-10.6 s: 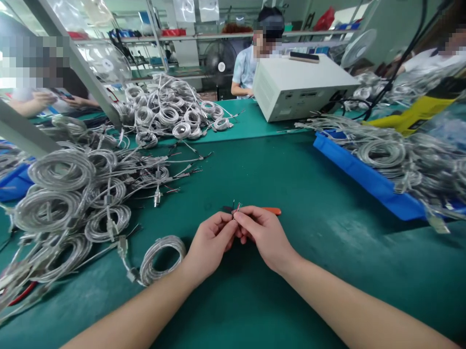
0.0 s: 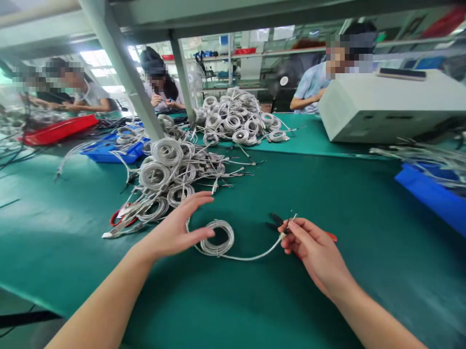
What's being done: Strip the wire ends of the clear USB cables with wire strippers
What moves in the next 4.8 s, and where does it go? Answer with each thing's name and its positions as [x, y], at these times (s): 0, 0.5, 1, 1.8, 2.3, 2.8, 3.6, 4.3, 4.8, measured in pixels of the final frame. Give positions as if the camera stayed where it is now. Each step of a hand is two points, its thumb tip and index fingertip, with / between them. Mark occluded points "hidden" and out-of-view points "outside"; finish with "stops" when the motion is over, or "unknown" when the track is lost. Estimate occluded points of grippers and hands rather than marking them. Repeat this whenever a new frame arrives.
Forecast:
left hand: [215, 229]/[216, 200] [235, 272]/[239, 232] [262, 254]/[266, 230] [297, 230]/[290, 241] [295, 227]/[295, 239] [296, 226]/[293, 241] [289, 225]/[281, 228] [293, 224]/[286, 234] [293, 226]/[286, 235]
right hand: [291, 219]/[285, 228] [290, 220]/[283, 227] [293, 222]/[287, 231] [287, 226]/[285, 229] [292, 222]/[291, 228] [291, 223]/[289, 228] [298, 221]/[296, 230] [293, 224]/[290, 230] [296, 221]/[294, 228]

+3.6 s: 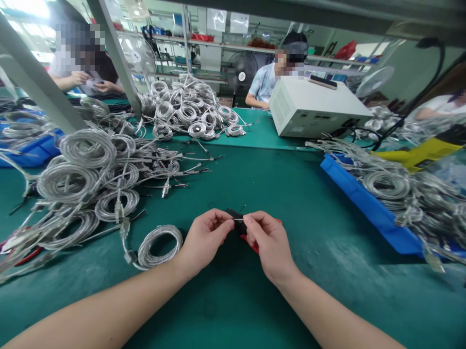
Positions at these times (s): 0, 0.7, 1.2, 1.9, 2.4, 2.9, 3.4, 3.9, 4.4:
left hand: [238, 219]/[233, 223] [241, 218]/[237, 229] [242, 220]/[237, 229] [237, 216]/[236, 224] [242, 220]/[241, 233] [255, 228]/[247, 251] [261, 236]/[251, 262] [253, 228]/[245, 253] [248, 225]/[240, 242]
right hand: [246, 214]/[245, 223] [242, 218]/[239, 224] [245, 214]/[244, 222] [242, 216]/[239, 214] [240, 216]/[241, 229] [241, 217]/[243, 229] [237, 220]/[242, 231] [245, 214]/[247, 227] [243, 214]/[244, 227]

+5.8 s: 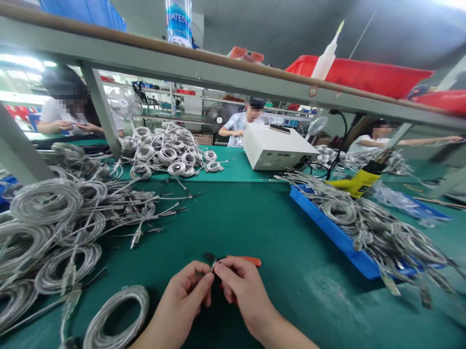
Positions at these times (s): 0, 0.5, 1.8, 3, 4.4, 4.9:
coiled clear USB cable: [118, 319] [116, 320] [114, 315] [113, 321] [104, 331] [121, 334]
left hand: [216, 267]/[213, 277] [217, 265]/[213, 283] [214, 271]/[211, 300] [222, 285]/[223, 307] [208, 250]/[207, 258] [196, 242]/[196, 249]
right hand: [214, 261]/[216, 275] [213, 261]/[214, 273] [212, 261]/[216, 274] [208, 270]/[217, 279] [182, 309]/[180, 293] outside/[155, 336]

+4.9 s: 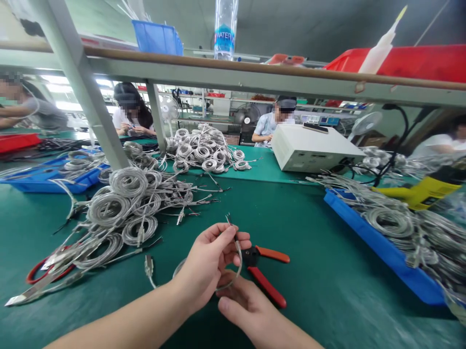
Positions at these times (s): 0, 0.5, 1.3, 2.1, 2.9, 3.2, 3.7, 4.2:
coiled clear USB cable: [186, 275] [244, 338] [245, 336] [238, 342] [234, 341] stops
left hand: [236, 225]/[235, 230] [226, 216]/[226, 219] [227, 217]/[231, 220] [229, 220]/[230, 221] [225, 218]/[227, 221] stops
right hand: [217, 297]/[206, 286] [236, 259]/[234, 291] [237, 259]/[230, 278] [234, 269]/[226, 290] stops

